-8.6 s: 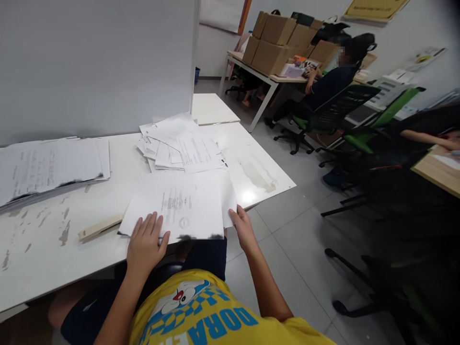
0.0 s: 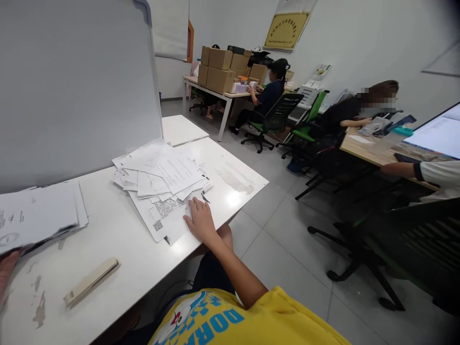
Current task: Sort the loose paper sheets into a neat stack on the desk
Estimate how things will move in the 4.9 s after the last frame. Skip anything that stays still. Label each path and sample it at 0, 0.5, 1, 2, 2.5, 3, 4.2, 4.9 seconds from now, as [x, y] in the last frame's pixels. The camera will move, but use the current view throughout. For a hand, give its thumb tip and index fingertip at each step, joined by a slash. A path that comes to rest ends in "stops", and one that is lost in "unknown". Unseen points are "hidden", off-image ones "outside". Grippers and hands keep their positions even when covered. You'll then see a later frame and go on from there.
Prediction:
small printed sheets with short text lines: hidden hidden hidden [183, 219] [178, 217] [179, 221] [185, 237] [203, 235]
right hand: [185, 215]/[189, 200] [175, 227]/[183, 199] [187, 195]/[192, 185] [210, 176]/[209, 175] [203, 176]/[207, 172] [201, 178]/[209, 171] [205, 184]/[209, 177] [228, 229]/[221, 209]

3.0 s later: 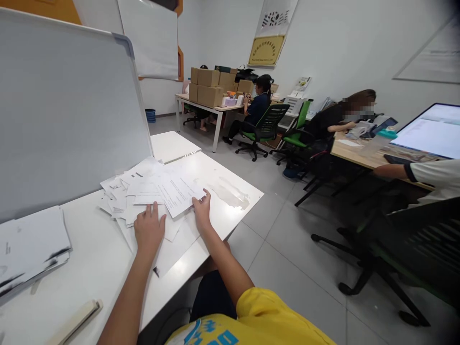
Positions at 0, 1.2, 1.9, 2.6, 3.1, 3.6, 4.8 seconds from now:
beige stapler: [75, 323] [75, 323] [75, 323] [75, 323] [75, 323] [75, 323] [74, 337]
small printed sheets with short text lines: [171, 245] [180, 262] [199, 261] [183, 276] [171, 304] outside [153, 288]
left hand: [162, 215]/[154, 203] [172, 291]/[173, 263] [175, 294]/[180, 286] [172, 300]/[187, 287] [148, 341]/[169, 326] unknown
right hand: [193, 198]/[202, 189] [197, 204]/[201, 195] [223, 253]/[216, 230] [218, 259]/[214, 236] [201, 289]/[193, 272] [179, 293]/[163, 297] [184, 264]/[182, 259]

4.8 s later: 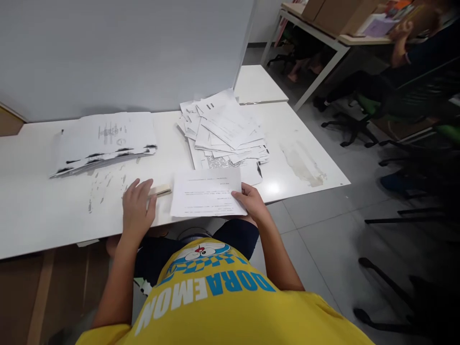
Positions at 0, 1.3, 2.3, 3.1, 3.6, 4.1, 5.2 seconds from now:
small printed sheets with short text lines: [207, 193] [199, 193] [111, 133] [103, 134] stops
small printed sheets with two black marks: hidden hidden [226, 123] [243, 123] [246, 117] [210, 189] [207, 184]
left hand: [157, 198]/[155, 185] [157, 203]/[167, 185] [159, 202]/[159, 184] [159, 199]/[157, 181] [157, 199]/[154, 181] [173, 181]/[179, 175] [182, 191]/[177, 179]
right hand: [231, 192]/[228, 188] [221, 187]/[219, 186] [141, 135]/[145, 127] [244, 136]/[239, 142] [236, 127]/[234, 130] [237, 202]/[225, 188] [232, 185]/[229, 177]

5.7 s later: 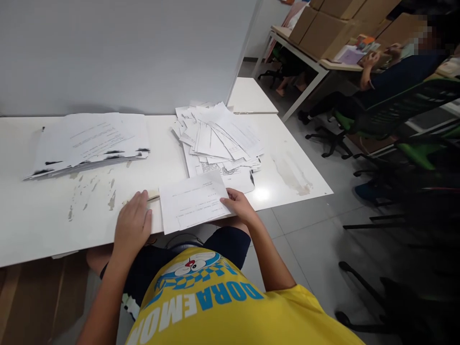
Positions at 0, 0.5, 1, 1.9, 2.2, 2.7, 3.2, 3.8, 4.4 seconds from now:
beige stapler: [142, 198] [142, 197] [142, 199] [133, 201] [137, 198] stops
small printed sheets with two black marks: [194, 201] [186, 201] [188, 198] [92, 136] stops
small printed sheets with long text lines: hidden hidden hidden hidden [226, 124] [234, 128] [233, 131] [215, 166] [199, 196]
left hand: [149, 211]/[147, 191] [149, 213]/[154, 192] [139, 215]/[152, 195] [134, 211]/[132, 191] [137, 208]/[135, 188] [136, 208]/[135, 187] [137, 208]/[134, 188] [157, 213]/[162, 196] [178, 206]/[170, 196]
right hand: [221, 199]/[218, 197] [214, 198]/[211, 196] [216, 191]/[211, 188] [167, 122]/[166, 115] [229, 133]/[233, 133] [232, 130]/[234, 129] [231, 130]/[232, 130] [222, 178]/[207, 167] [226, 193]/[232, 178]

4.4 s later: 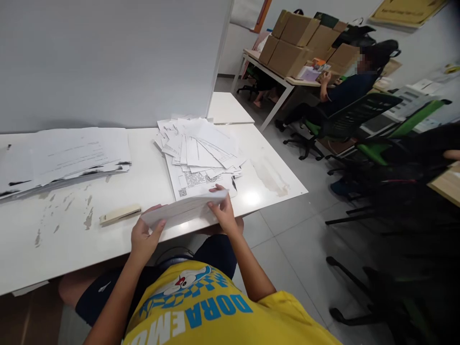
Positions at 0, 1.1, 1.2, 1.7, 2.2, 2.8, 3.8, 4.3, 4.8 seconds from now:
small printed sheets with long text lines: [185, 208] [183, 213] [181, 213] [177, 215] [172, 216] [169, 220] [111, 178] [72, 150] [72, 150]
left hand: [162, 220]/[155, 210] [128, 232]/[133, 213] [129, 232]/[132, 213] [129, 233]/[133, 213] [128, 231]/[135, 212] [124, 236]/[128, 214] unknown
right hand: [211, 203]/[216, 188] [205, 208]/[205, 202] [204, 208]/[204, 202] [200, 209]/[201, 203] [198, 210]/[198, 205] [197, 209]/[195, 203] [206, 147]/[210, 137] [213, 146]/[213, 147] [238, 137]/[238, 150]

